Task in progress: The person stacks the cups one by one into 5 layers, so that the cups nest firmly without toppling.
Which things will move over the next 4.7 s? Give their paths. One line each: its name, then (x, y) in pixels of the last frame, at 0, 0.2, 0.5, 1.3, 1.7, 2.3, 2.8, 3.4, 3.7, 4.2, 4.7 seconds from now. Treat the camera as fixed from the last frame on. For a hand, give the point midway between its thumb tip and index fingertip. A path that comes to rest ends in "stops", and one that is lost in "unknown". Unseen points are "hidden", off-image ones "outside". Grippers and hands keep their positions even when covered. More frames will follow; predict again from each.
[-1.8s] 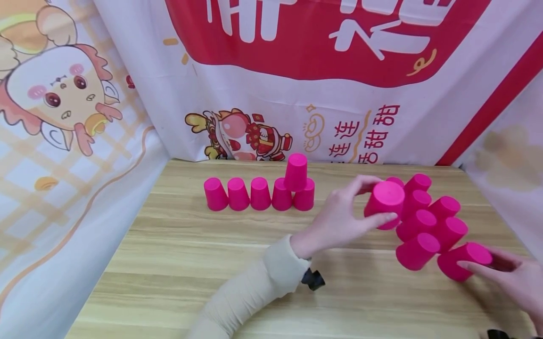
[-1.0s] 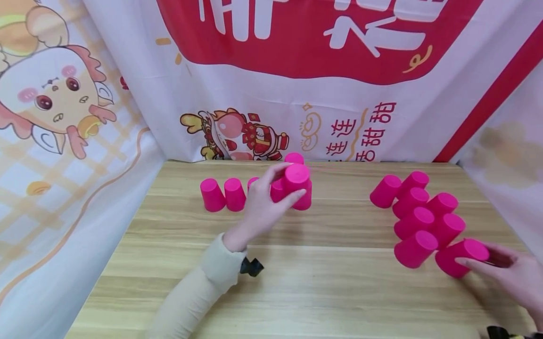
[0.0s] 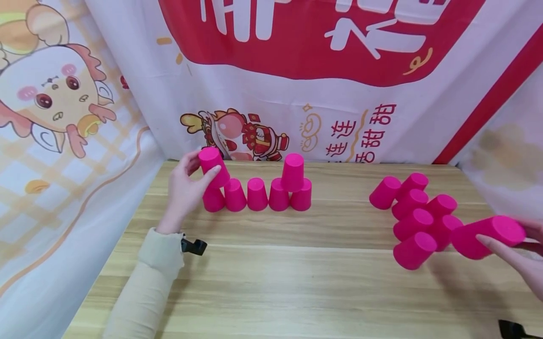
pink plastic cup: (448, 237) (445, 232) (440, 221) (345, 214) (300, 190) (269, 151) (266, 168) (267, 172) stops

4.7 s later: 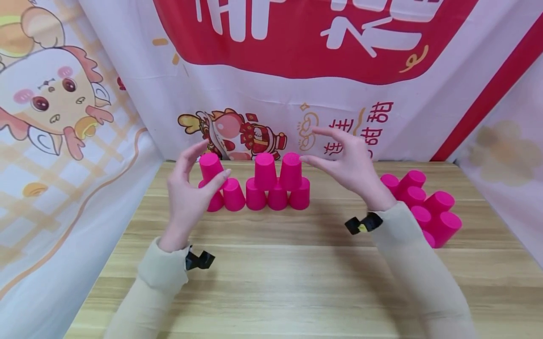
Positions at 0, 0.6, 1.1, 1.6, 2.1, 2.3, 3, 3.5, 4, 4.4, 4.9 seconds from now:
pink plastic cup: (428, 240) (428, 240) (428, 240) (428, 240) (428, 240) (428, 240) (413, 247) (414, 247) (414, 249) (403, 247) (377, 238)
left hand: (214, 155) (257, 184) (284, 205) (310, 217) (356, 221) (376, 226) (414, 237) (417, 240) (419, 242) (405, 236) (374, 226)
right hand: (304, 144) (362, 164) (410, 188) (444, 209) (441, 217) stops

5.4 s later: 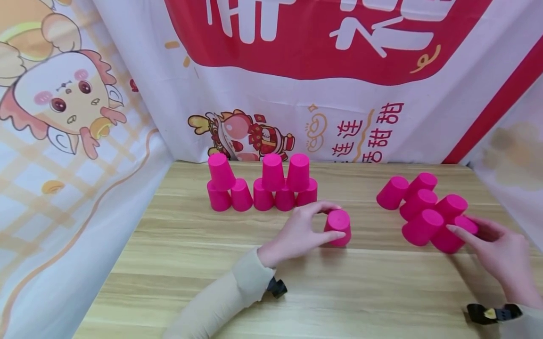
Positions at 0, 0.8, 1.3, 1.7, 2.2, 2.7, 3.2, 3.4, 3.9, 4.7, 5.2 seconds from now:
pink plastic cup: (338, 228) (276, 202) (234, 162) (235, 143) (244, 164) (246, 172) stops
pink plastic cup: (455, 235) (455, 235) (454, 235) (455, 235) (455, 235) (453, 238) (441, 238) (418, 230) (364, 208) (324, 166) (297, 144)
left hand: (337, 220) (273, 196) (225, 154) (227, 133) (240, 153) (242, 162) (242, 161) (241, 161) (224, 153) (245, 206) (256, 216)
right hand: (454, 223) (455, 223) (455, 223) (454, 224) (454, 223) (451, 228) (437, 228) (415, 222) (365, 202) (325, 152) (294, 133)

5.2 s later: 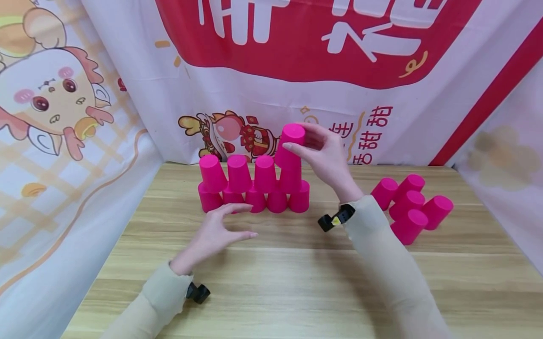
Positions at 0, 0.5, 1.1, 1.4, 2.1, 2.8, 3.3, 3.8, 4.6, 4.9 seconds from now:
pink plastic cup: (290, 146) (279, 146) stops
left hand: (249, 218) (250, 219) (262, 220) (274, 221) (313, 227) (351, 233) (383, 239) (410, 216) (408, 219) (407, 219)
right hand: (287, 135) (274, 135) (284, 140) (308, 151) (375, 179) (435, 191) (438, 200) stops

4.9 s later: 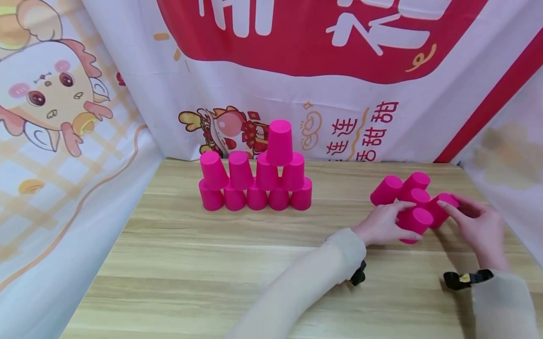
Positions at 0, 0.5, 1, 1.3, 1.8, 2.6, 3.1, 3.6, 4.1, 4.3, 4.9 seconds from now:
pink plastic cup: (414, 225) (419, 240) (418, 237) (414, 224) (394, 211) (319, 198) (258, 182) (216, 139) stops
pink plastic cup: (441, 210) (440, 209) (440, 209) (441, 209) (439, 212) (442, 213) (442, 214) (441, 214) (445, 217) (444, 211) (408, 207)
left hand: (412, 218) (421, 233) (420, 233) (416, 221) (398, 206) (322, 189) (257, 169) (210, 125) (210, 127) (212, 127) (213, 130)
right hand: (443, 200) (443, 200) (443, 201) (442, 201) (441, 201) (442, 201) (441, 201) (439, 202) (442, 203) (441, 196) (403, 191)

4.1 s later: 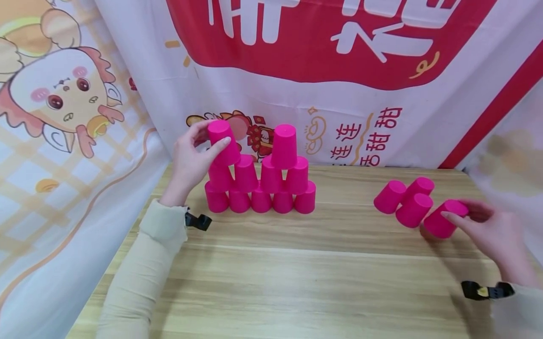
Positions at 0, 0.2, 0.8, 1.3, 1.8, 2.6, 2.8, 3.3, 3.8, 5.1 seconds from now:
pink plastic cup: (445, 219) (443, 213) (406, 208) (345, 205) (283, 177) (258, 112) (253, 130) (252, 143) stops
right hand: (445, 208) (444, 201) (406, 195) (346, 193) (288, 165) (256, 99) (247, 116) (242, 130) (243, 132) (318, 149)

